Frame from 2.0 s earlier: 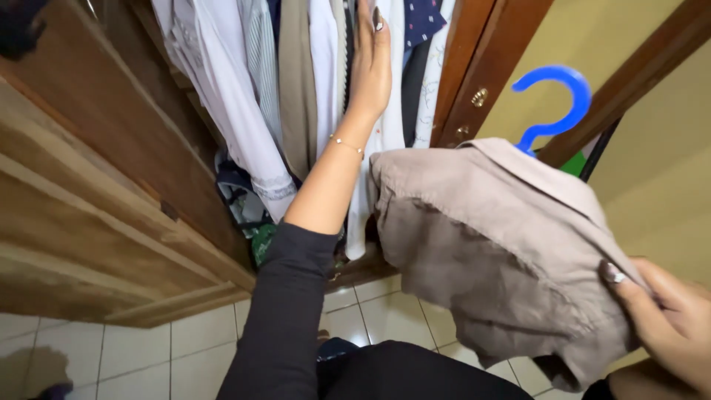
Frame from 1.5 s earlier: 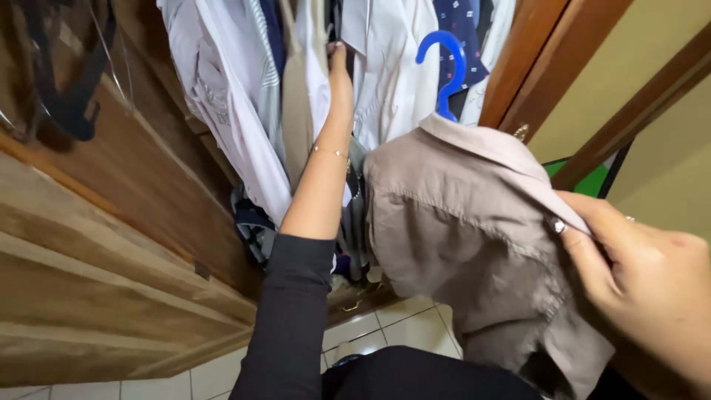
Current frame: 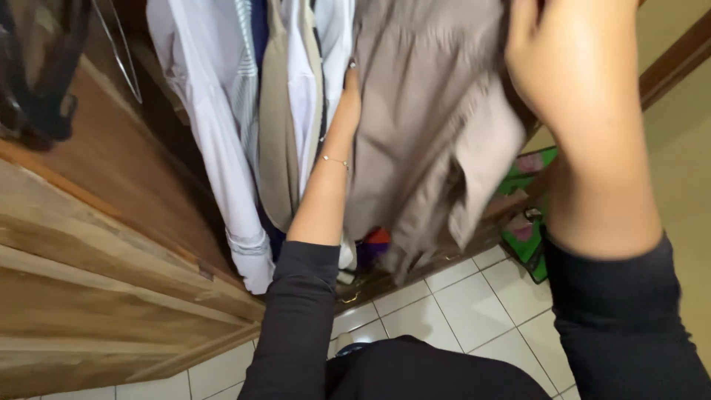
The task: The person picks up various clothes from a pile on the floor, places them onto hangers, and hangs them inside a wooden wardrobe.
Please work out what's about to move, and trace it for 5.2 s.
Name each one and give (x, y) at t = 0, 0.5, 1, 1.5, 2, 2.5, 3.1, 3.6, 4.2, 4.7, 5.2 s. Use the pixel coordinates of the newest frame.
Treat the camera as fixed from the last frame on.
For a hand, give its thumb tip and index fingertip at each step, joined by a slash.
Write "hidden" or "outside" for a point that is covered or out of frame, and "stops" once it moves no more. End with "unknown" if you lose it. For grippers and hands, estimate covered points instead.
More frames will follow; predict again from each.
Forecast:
taupe shirt on blue hanger: hidden hidden (372, 94) (406, 76) (412, 60) (437, 73) (433, 84) (390, 96) (375, 97) (382, 94) (406, 76)
left hand: (367, 63)/(367, 54) (368, 72)/(365, 61) (372, 89)/(370, 76) (377, 102)/(372, 86) (365, 117)/(352, 99) (393, 151)/(377, 123) (387, 158)/(387, 150) (362, 161)/(361, 163) (357, 166)/(357, 165) (362, 162)/(355, 156) (375, 151)/(365, 137)

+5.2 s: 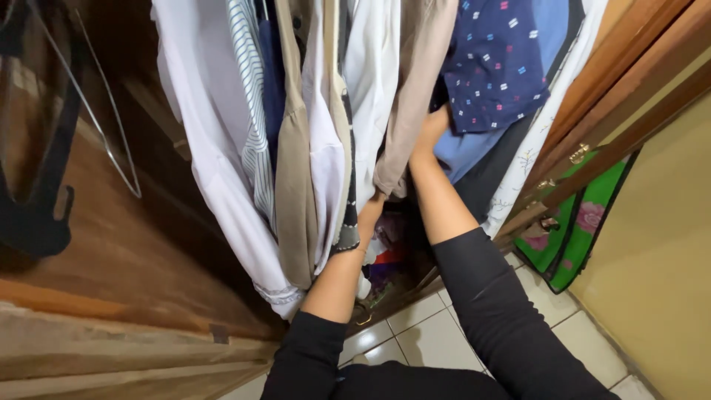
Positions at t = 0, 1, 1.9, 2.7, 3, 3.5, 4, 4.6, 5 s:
taupe shirt on blue hanger: (413, 94) (397, 96) hidden hidden hidden hidden hidden hidden hidden
left hand: (377, 172)/(367, 157) (380, 188)/(373, 177) outside outside outside outside outside outside outside
right hand: (406, 97)/(431, 83) (410, 182)/(431, 162) outside outside outside outside outside outside outside

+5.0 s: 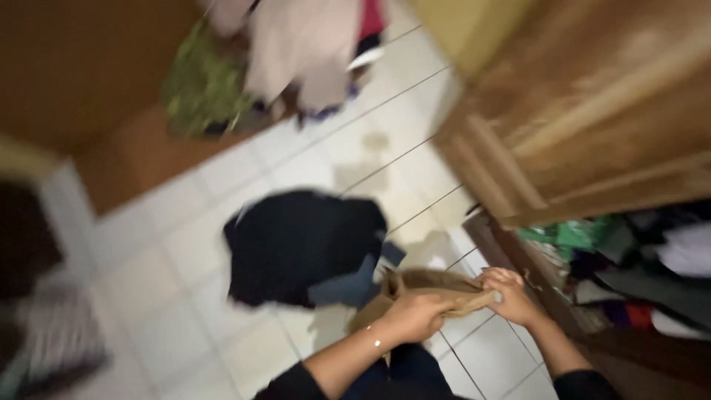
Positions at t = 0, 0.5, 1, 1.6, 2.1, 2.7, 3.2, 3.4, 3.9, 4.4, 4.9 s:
tan shirt: (428, 291) (634, 337) (701, 353) (636, 318) (614, 296) (710, 314) (669, 324) (652, 314) (653, 298) (613, 289) (703, 379)
left hand: (441, 321)/(456, 306) (592, 283)/(616, 274) outside/(702, 311) outside outside/(709, 291) outside outside outside outside outside outside/(698, 353)
right hand: (486, 302)/(485, 290) outside outside outside outside outside outside outside (682, 319)/(694, 297) outside outside

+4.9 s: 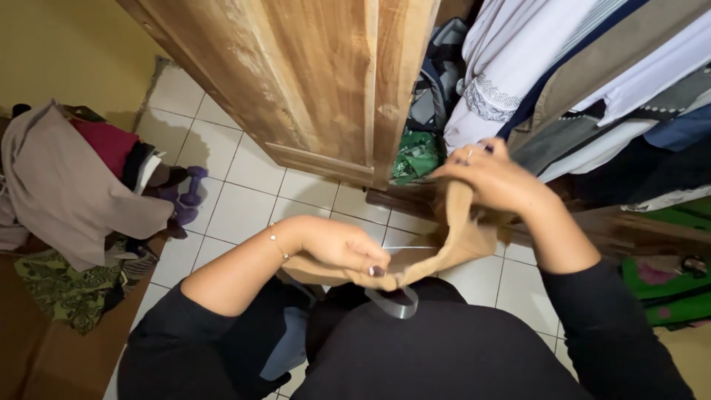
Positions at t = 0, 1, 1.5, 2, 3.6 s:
tan shirt: (428, 256) (417, 210) (411, 189) (455, 206) (454, 5)
silver wire hanger: (398, 267) (488, 153) (477, 166) (480, 168) hidden
left hand: (380, 273)/(363, 276) (319, 185)/(314, 166) (305, 143)/(308, 118) (398, 140)/(400, 142) (434, 116)/(431, 106)
right hand: (462, 197)/(436, 180) (506, 141)/(492, 156) (505, 144)/(492, 156) (529, 207)/(539, 180) outside

